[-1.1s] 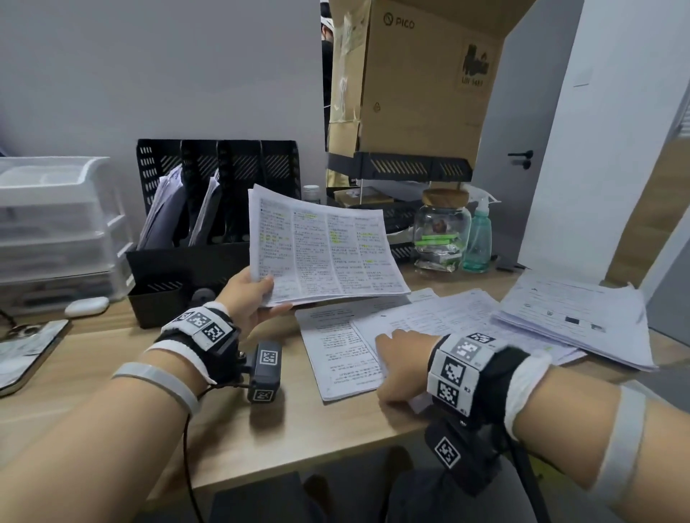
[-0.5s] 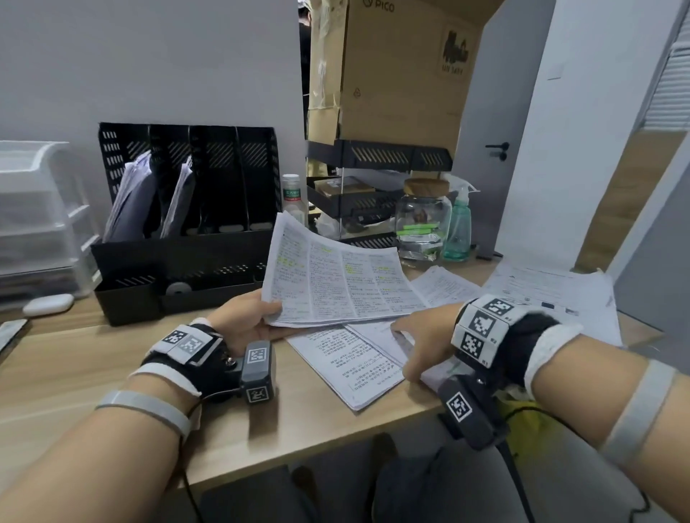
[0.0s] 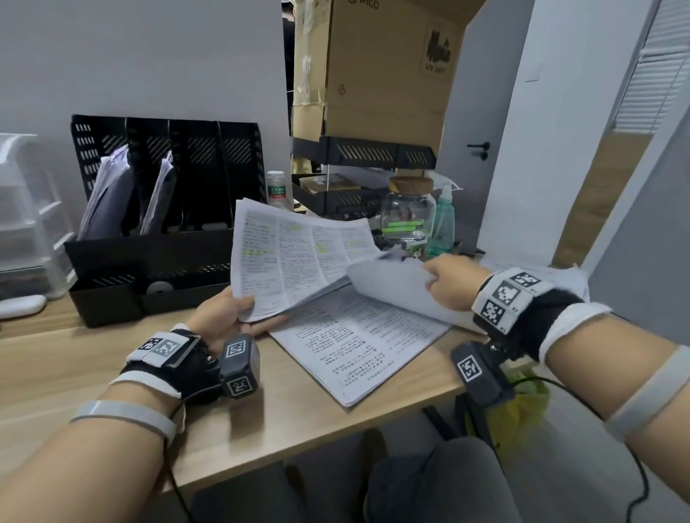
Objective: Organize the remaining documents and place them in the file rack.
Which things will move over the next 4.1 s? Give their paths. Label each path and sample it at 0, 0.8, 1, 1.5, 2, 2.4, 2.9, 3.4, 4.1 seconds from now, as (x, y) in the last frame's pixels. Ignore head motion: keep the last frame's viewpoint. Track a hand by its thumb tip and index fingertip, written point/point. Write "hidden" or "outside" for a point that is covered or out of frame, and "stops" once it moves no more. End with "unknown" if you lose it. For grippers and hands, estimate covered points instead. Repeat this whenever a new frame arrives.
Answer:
densely printed sheets with yellow highlights: (296, 257) (286, 243) (288, 247) (278, 248) (316, 286) (350, 337) (354, 353) (356, 305) hidden
note sheets with pink and green highlights: (408, 287) (376, 299) (376, 299) (351, 286) (440, 124) (332, 298) (343, 306) (351, 248) (338, 247)
sheets with black handwriting: (361, 340) (361, 340) (283, 348) (349, 292) (440, 130) hidden hidden hidden hidden
left hand: (254, 299)/(265, 277) (246, 291)/(247, 264) (242, 295)/(248, 266) (236, 301)/(243, 276) (254, 311)/(270, 293) (262, 306)/(278, 306) (278, 305)/(283, 311) (269, 272)/(278, 254) (277, 252)/(272, 239)
right hand: (434, 282)/(424, 296) (291, 395)/(341, 368) (299, 380)/(335, 360) (385, 295)/(377, 306) (502, 123)/(496, 127) (408, 286)/(391, 292) (414, 290)/(401, 282) (444, 209)/(408, 241) (399, 245)/(403, 225)

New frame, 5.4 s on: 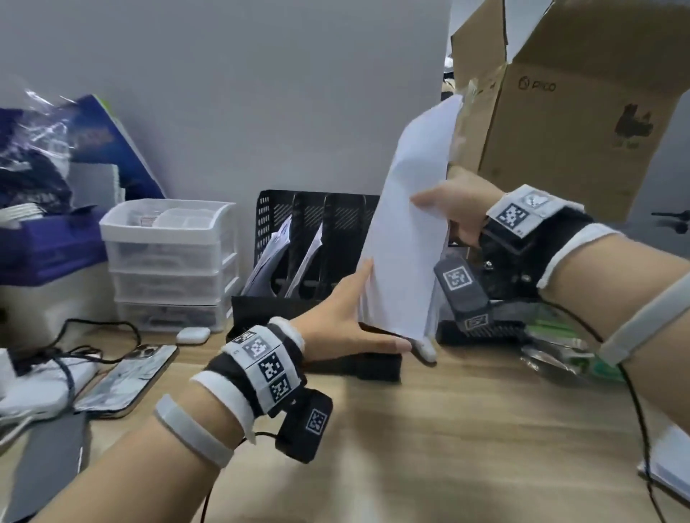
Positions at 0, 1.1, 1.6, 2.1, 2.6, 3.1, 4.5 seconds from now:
note sheets with pink and green highlights: (410, 226) (347, 191) (336, 238) (344, 258) stops
printed paper stack with small pictures: (671, 462) (671, 462) (671, 462) (671, 462) outside outside (412, 217)
left hand: (415, 343)/(388, 252) (367, 250)/(347, 232) (339, 275)/(330, 262) (528, 313)/(511, 320) outside/(668, 422) (673, 446)/(677, 433) (391, 269)/(383, 238)
right hand: (408, 203)/(411, 194) (349, 205)/(346, 184) (334, 268)/(326, 251) (537, 303)/(518, 303) outside outside (433, 201)/(415, 188)

